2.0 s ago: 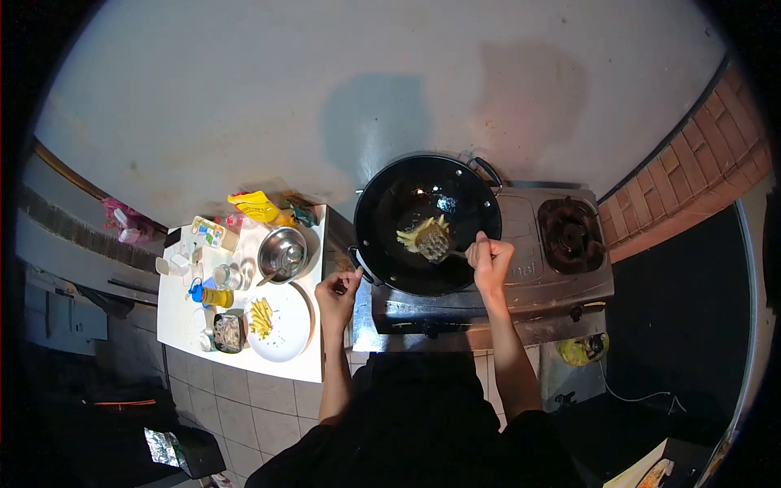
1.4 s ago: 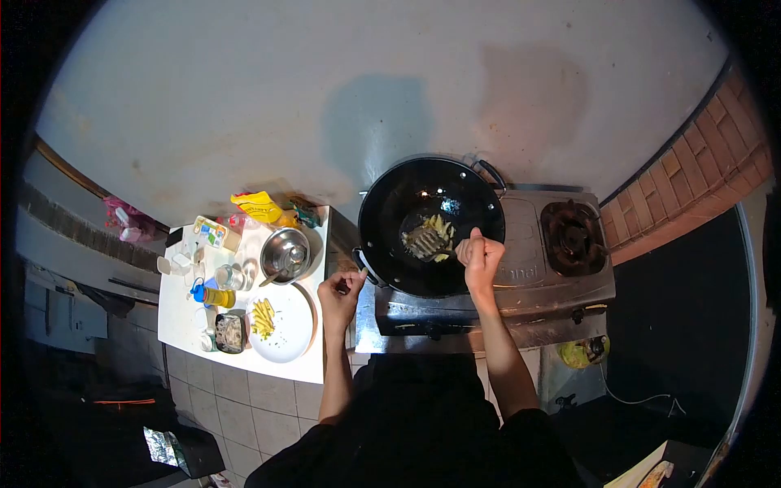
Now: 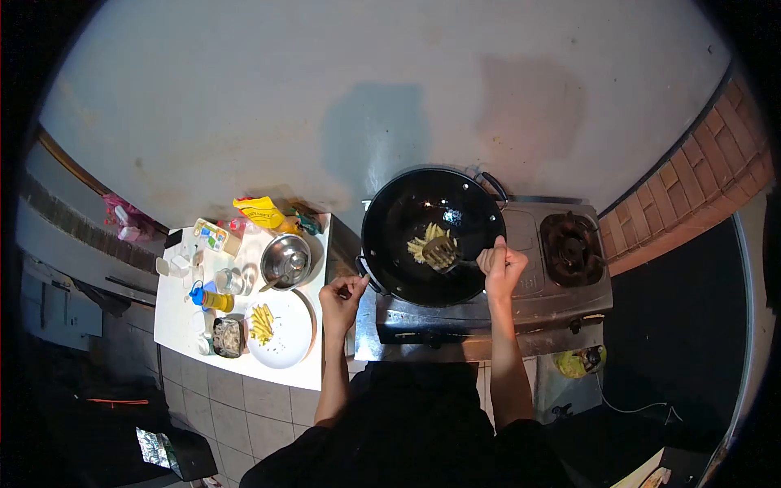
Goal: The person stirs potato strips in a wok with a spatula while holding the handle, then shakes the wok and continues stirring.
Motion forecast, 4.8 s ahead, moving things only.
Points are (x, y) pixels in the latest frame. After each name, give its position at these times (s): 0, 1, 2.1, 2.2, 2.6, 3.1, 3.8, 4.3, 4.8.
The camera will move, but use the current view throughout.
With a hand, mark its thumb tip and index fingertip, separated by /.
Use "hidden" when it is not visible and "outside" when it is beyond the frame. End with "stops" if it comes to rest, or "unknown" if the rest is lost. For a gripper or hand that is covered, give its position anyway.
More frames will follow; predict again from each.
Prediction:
right hand: (500, 235)/(495, 266) (478, 231)/(473, 259) (479, 225)/(473, 252) (479, 224)/(472, 251) (499, 223)/(497, 255) (499, 224)/(497, 256) (507, 239)/(505, 270) (482, 243)/(480, 273) (479, 244)/(478, 271)

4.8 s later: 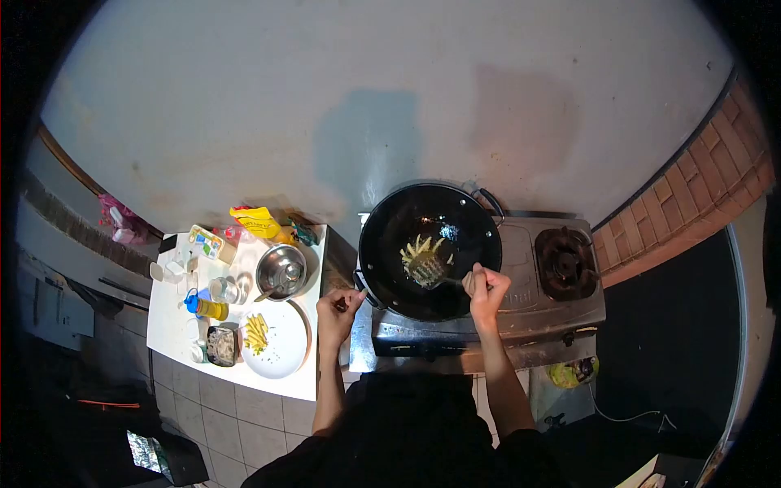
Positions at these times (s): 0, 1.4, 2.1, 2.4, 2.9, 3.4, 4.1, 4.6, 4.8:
slotted metal spatula: (438, 274) (439, 265) (461, 273) (447, 273) (456, 265) (440, 268) (456, 271) (448, 261) (458, 264)
batch of oily potato strips: (421, 255) (433, 270) (429, 267) (426, 263) (427, 262) stops
left hand: (363, 292)/(358, 295) (364, 290)/(359, 299) (361, 285)/(361, 292) (359, 279)/(359, 284) stops
right hand: (476, 261)/(475, 288) (469, 245)/(471, 266) (503, 253)/(497, 281) (487, 252)/(483, 279) (505, 252)/(502, 280) (491, 250)/(489, 279) (491, 250)/(501, 274) (462, 220)/(470, 243) (466, 217)/(475, 240)

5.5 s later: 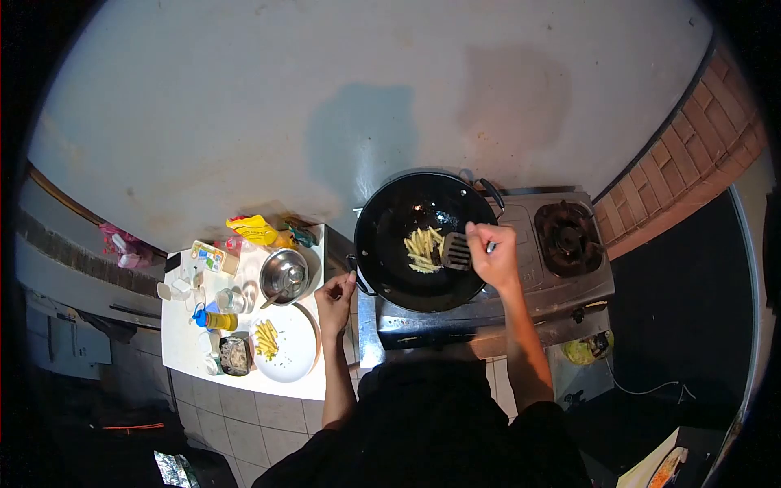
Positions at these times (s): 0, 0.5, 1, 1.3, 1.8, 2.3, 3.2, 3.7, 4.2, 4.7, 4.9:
slotted metal spatula: (464, 250) (469, 258) (449, 271) (445, 261) (440, 260) (440, 263) (436, 265) (431, 261) (450, 260) (459, 261) (463, 257)
right hand: (468, 223)/(481, 246) (489, 224)/(494, 250) (481, 225)/(486, 253) (469, 220)/(475, 246) (480, 217)/(480, 244) (476, 224)/(479, 249) (478, 221)/(471, 250) (460, 222)/(464, 250) (491, 221)/(485, 250) (480, 220)/(481, 247) (482, 218)/(483, 243)

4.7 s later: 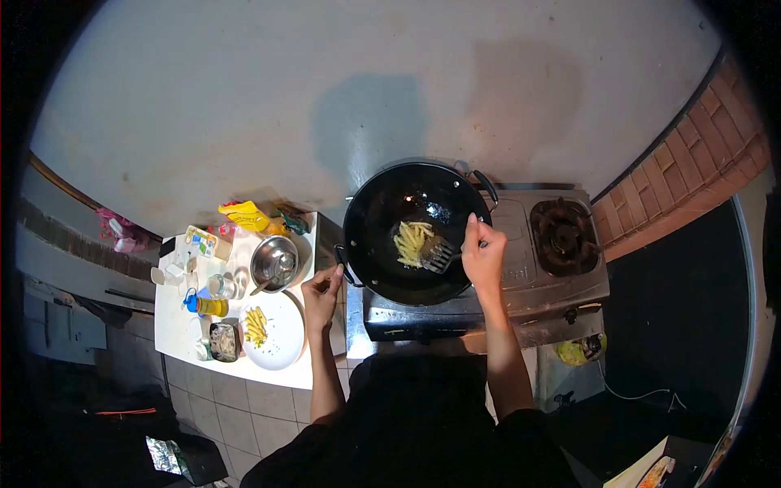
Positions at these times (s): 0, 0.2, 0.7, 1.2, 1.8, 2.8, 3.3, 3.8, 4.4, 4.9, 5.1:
slotted metal spatula: (447, 255) (451, 251) (467, 242) (453, 245) (438, 237) (422, 233) (423, 242) (441, 243) (419, 242) (423, 237) (434, 227)
right hand: (470, 213)/(470, 241) (472, 211)/(473, 237) (461, 194)/(476, 212) (447, 193)/(461, 214) (451, 190)/(460, 214) (428, 195)/(441, 214) (448, 189)/(452, 221) (443, 188)/(456, 213) (436, 192)/(444, 224) (443, 182)/(446, 211) (459, 165)/(458, 195)

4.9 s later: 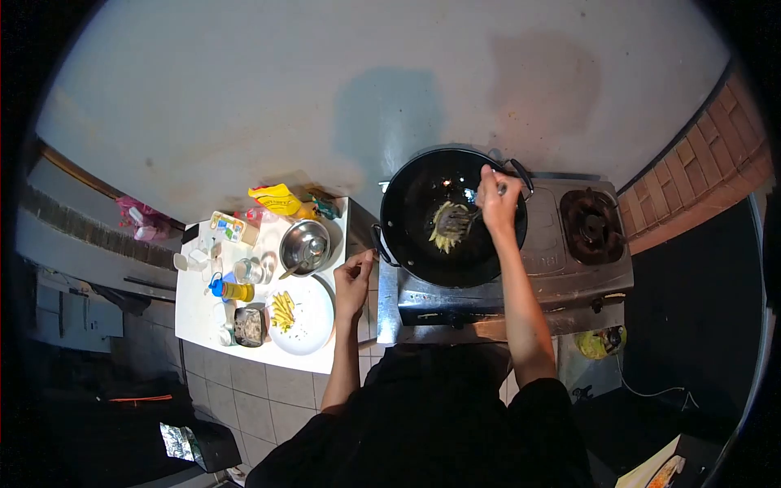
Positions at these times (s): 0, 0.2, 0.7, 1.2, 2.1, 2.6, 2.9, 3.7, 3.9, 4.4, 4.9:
slotted metal spatula: (464, 218) (476, 209) (496, 214) (481, 218) (464, 214) (485, 211) (468, 211) (491, 214) (471, 217) (492, 215) (470, 210)
right hand: (484, 165)/(486, 193) (500, 149)/(499, 178) (483, 158)/(501, 179) (477, 166)/(493, 186) (461, 166)/(477, 190) (497, 162)/(503, 188) (480, 161)/(490, 190) (495, 163)/(506, 189) (480, 165)/(490, 193) (499, 168)/(510, 194) (487, 153)/(495, 184)

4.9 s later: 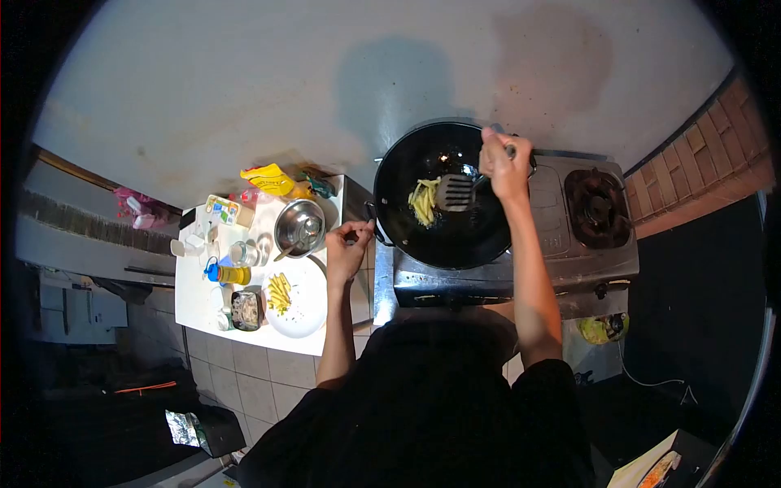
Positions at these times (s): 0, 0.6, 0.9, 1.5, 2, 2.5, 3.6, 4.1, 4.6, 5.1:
slotted metal spatula: (466, 188) (466, 191) (465, 201) (466, 199) (465, 198) (487, 192) (466, 197) stops
batch of oily potato strips: (425, 200) (427, 199) (437, 201) stops
right hand: (485, 127)/(494, 160) (475, 132)/(492, 160) (463, 139)/(482, 161) (467, 139)/(481, 168) (469, 144)/(487, 174) (483, 138)/(502, 165) (470, 138)/(485, 170) (472, 142)/(484, 173) (466, 144)/(481, 172) (465, 141)/(484, 168)

